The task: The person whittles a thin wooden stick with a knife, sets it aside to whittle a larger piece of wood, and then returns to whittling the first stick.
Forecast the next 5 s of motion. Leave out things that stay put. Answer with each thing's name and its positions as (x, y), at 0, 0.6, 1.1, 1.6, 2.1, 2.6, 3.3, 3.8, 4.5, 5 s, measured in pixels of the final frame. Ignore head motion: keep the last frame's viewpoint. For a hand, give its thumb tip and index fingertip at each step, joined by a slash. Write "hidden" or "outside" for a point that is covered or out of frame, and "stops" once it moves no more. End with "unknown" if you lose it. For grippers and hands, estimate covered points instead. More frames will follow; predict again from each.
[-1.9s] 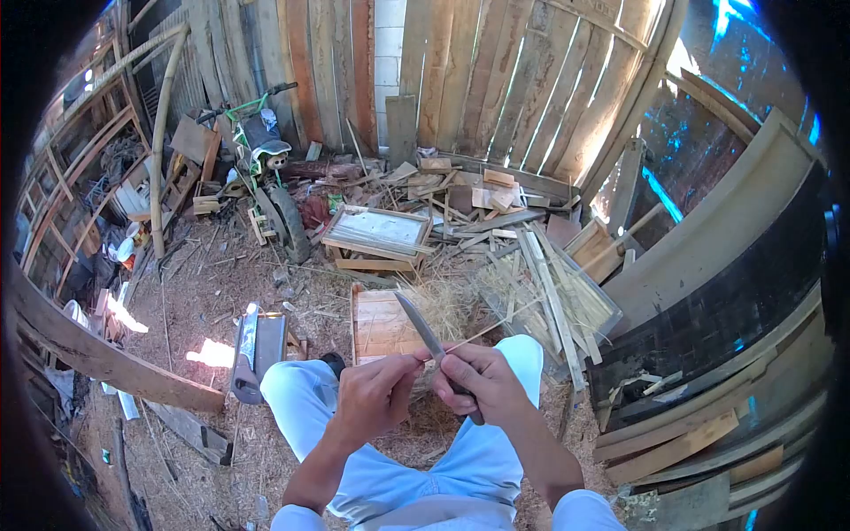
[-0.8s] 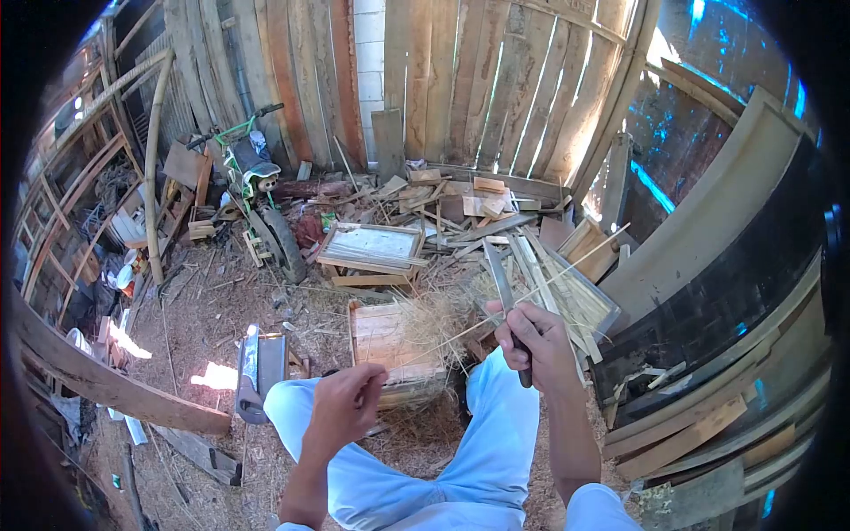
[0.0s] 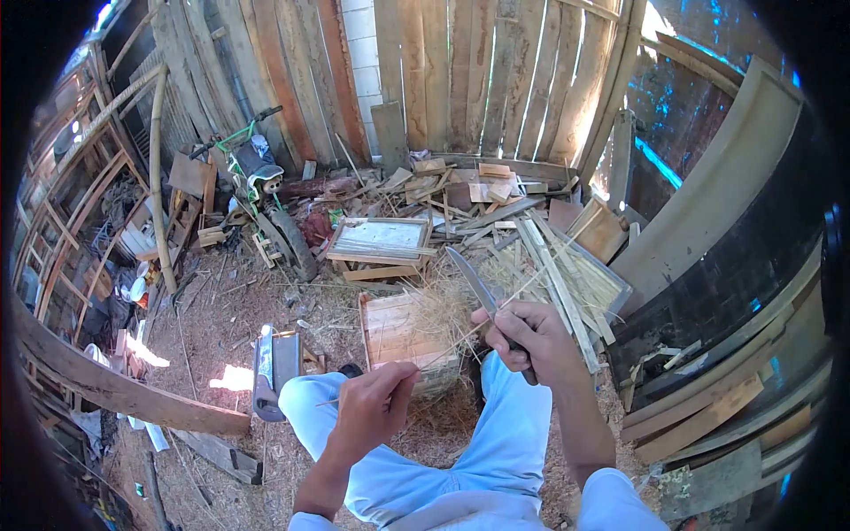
knife with dark handle: (494, 313) (565, 258) (452, 332) (523, 296) (489, 306) (493, 305) (440, 350) (534, 287) (445, 339) (449, 351)
thin wooden stick: (499, 308) (465, 320) (506, 288) (504, 309) (503, 291) (501, 291) (518, 292) (491, 315) (444, 345) (436, 347)
left hand: (413, 374)/(412, 369) (372, 372)/(372, 370) (412, 361)/(412, 360) (404, 383)/(404, 383) (406, 365)/(407, 364) (411, 366)/(412, 365) (420, 369)/(426, 358) (393, 380)/(393, 376) (429, 359)/(431, 353) (425, 360)/(423, 352)
right hand: (506, 310)/(480, 312) (572, 249)/(550, 249) (462, 333)/(442, 335) (534, 284)/(513, 290) (495, 306)/(469, 301) (501, 300)/(476, 306) (452, 350)/(435, 358) (539, 274)/(519, 284) (456, 340)/(435, 347) (454, 351)/(435, 357)

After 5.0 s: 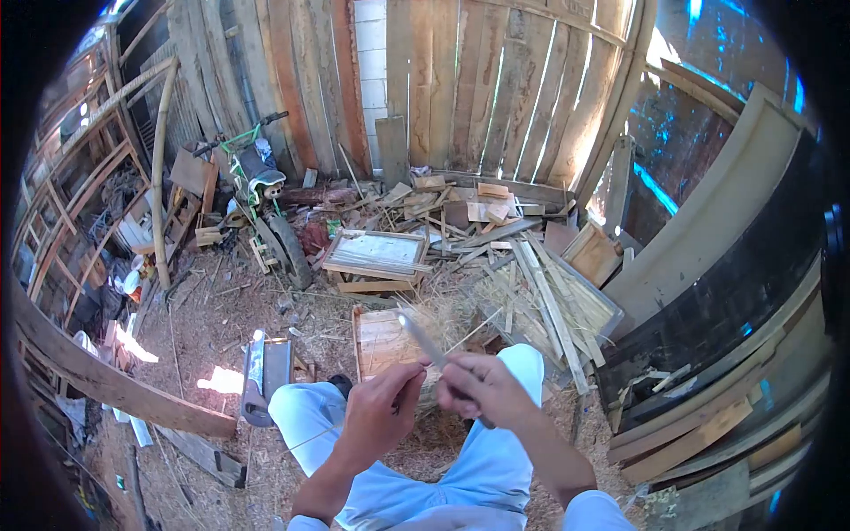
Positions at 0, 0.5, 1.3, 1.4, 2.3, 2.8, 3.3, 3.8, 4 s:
knife with dark handle: (445, 368) (483, 335) (474, 325) (472, 334) (431, 366) (494, 306) (418, 355) (425, 362) (448, 342)
thin wooden stick: (432, 362) (395, 394) (413, 377) (415, 376) (402, 384) (374, 373) (391, 366) (403, 378) (404, 383)
left hand: (420, 375)/(419, 367) (423, 385)/(422, 379) (410, 384)/(407, 379) (409, 383)/(406, 378) (405, 388)/(404, 385) (376, 377)/(373, 375) (394, 373)/(388, 367) (406, 385)/(401, 381) (408, 390)/(404, 384)
right hand: (450, 367)/(430, 373) (485, 332)/(464, 328) (478, 318)/(454, 322) (474, 325)/(450, 329) (438, 361)/(412, 369) (498, 298)/(473, 300) (421, 351)/(397, 341) (430, 362)/(407, 354) (455, 338)/(431, 335)

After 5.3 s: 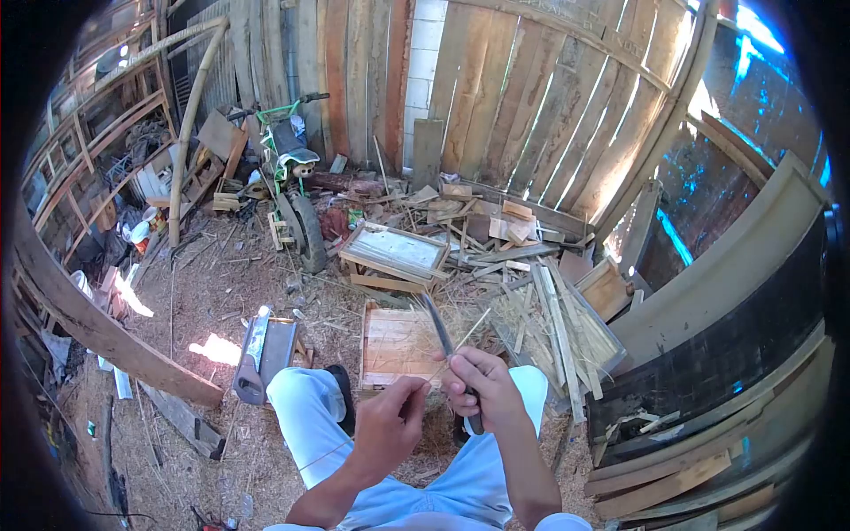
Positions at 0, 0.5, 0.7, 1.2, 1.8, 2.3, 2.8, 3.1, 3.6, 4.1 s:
knife with dark handle: (453, 361) (539, 306) (472, 356) (496, 339) (455, 365) (493, 357) (464, 372) (475, 366) (485, 375) (465, 373)
thin wooden stick: (425, 384) (417, 394) (413, 377) (433, 400) (429, 390) (418, 380) (435, 394) (439, 392) (435, 388) (446, 396)
left hand: (426, 389)/(421, 386) (421, 398)/(416, 396) (416, 381)/(411, 379) (439, 401)/(434, 399) (432, 388)/(428, 389) (425, 381)/(420, 378) (436, 397)/(432, 391) (441, 399)/(436, 394) (436, 393)/(429, 391) (445, 402)/(441, 396)
right hand: (458, 358)/(437, 351) (543, 302)/(525, 296) (477, 354)/(460, 340) (504, 330)/(484, 328) (462, 362)/(443, 362) (503, 348)/(485, 331) (470, 370)/(446, 364) (486, 355)/(464, 354) (492, 367)/(474, 345) (475, 373)/(451, 372)

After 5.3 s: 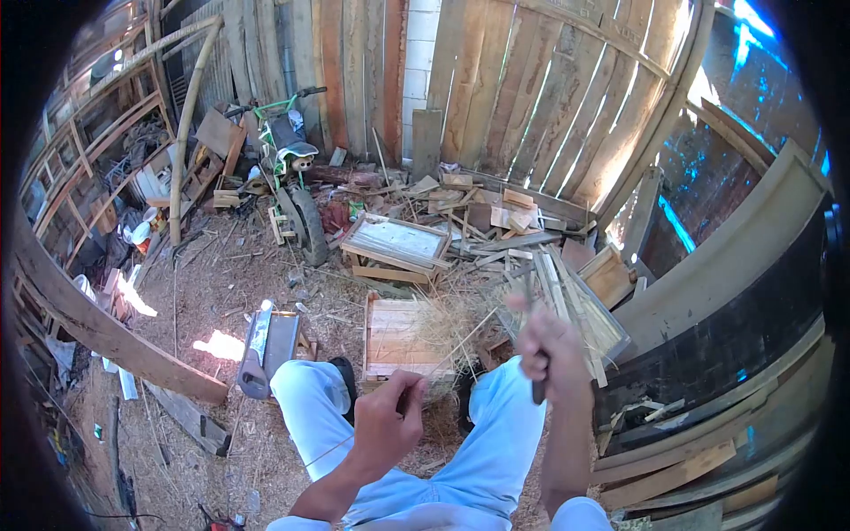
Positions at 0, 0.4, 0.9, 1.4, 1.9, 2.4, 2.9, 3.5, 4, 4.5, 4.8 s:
knife with dark handle: (534, 332) (566, 297) (557, 292) (447, 359) (462, 353) (460, 358) (518, 330) (600, 293) (449, 343) (538, 312) (587, 290)
thin wooden stick: (420, 381) (419, 382) (430, 361) (460, 349) (442, 361) (446, 361) (450, 361) (430, 331) (495, 312) (474, 322) (436, 328)
left hand: (424, 385)/(419, 384) (424, 385)/(420, 384) (407, 380)/(403, 376) (426, 372)/(423, 370) (417, 374)/(414, 372) (422, 374)/(419, 372) (405, 381)/(402, 378) (335, 360)/(333, 359) (423, 349)/(420, 349) (369, 358)/(364, 357) (324, 352)/(323, 350)
right hand: (539, 312)/(516, 298) (578, 285)/(559, 276) (567, 279)/(549, 276) (453, 355)/(432, 362) (466, 353)/(445, 352) (468, 351)/(449, 343) (525, 321)/(504, 327) (608, 283)/(590, 278) (455, 342)/(431, 340) (543, 301)/(520, 298) (595, 280)/(577, 275)

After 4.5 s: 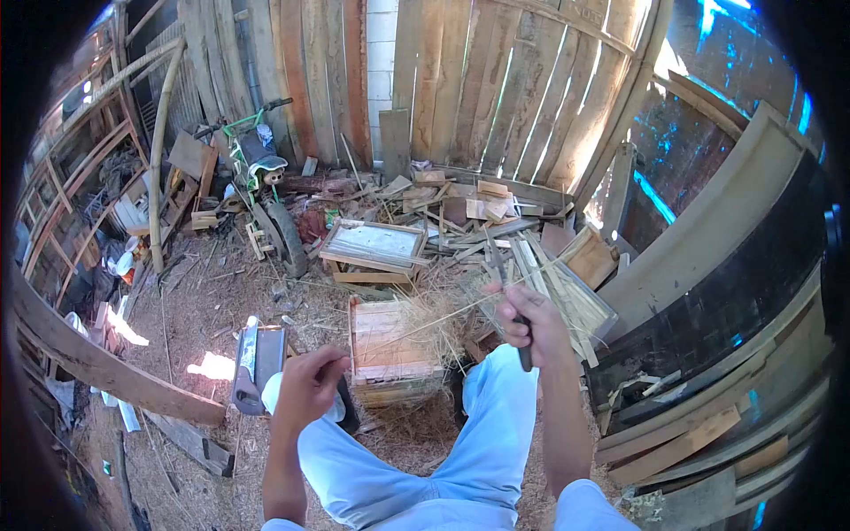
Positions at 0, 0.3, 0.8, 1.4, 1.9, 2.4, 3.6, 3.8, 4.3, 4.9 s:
knife with dark handle: (510, 299) (560, 271) (446, 316) (521, 285) (539, 284) (460, 306) (438, 342) (473, 344) (504, 331) (476, 323)
thin wooden stick: (445, 316) (410, 326) (457, 297) (411, 319) (399, 319) (297, 211) (322, 253) (304, 268) (351, 292) (308, 270)
left hand: (346, 362)/(341, 361) (303, 361)/(302, 358) (364, 341)/(361, 338) (317, 356)/(318, 352) (295, 361)/(293, 358) (335, 300)/(337, 298) (348, 279)/(350, 279) (267, 235)/(268, 232) (224, 235)/(225, 225) (390, 307)/(392, 304)
right hand: (513, 287)/(491, 287) (567, 261)/(548, 258) (452, 310)/(435, 299) (526, 273)/(509, 265) (540, 262)/(525, 256) (450, 300)/(444, 296) (426, 347)/(430, 349) (462, 350)/(462, 353) (487, 336)/(486, 338) (464, 330)/(463, 341)

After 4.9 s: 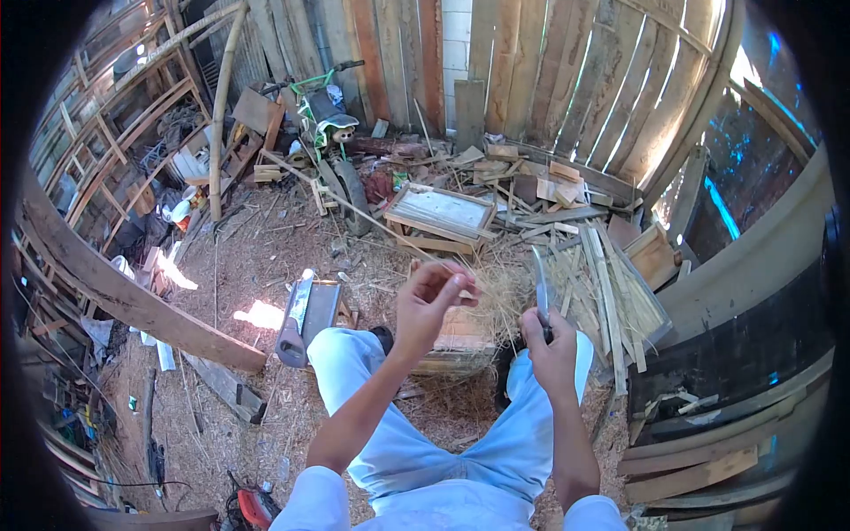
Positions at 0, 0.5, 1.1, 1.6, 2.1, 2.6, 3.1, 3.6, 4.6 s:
knife with dark handle: (543, 305) (541, 293) (488, 334) (447, 373) (456, 375) (478, 360) (467, 372) (474, 362) (468, 377)
thin wooden stick: (379, 226) (394, 304) (468, 301) (470, 336) (475, 348) (476, 357) (476, 356) (473, 355) (484, 365)
left hand: (461, 275)/(462, 272) (399, 304)/(404, 287) (434, 360)/(439, 356) (439, 372)/(437, 371) (439, 391)/(436, 388) (440, 397)/(438, 393) (436, 396)/(434, 394) (434, 396)/(432, 394) (445, 392)/(445, 392)
right hand: (531, 310)/(527, 322) (535, 306)/(535, 307) (501, 336)/(499, 319) (452, 372)/(433, 369) (460, 372)/(446, 378) (482, 355)/(465, 354) (474, 363)/(458, 363) (482, 352)/(467, 349) (474, 376)/(458, 377)

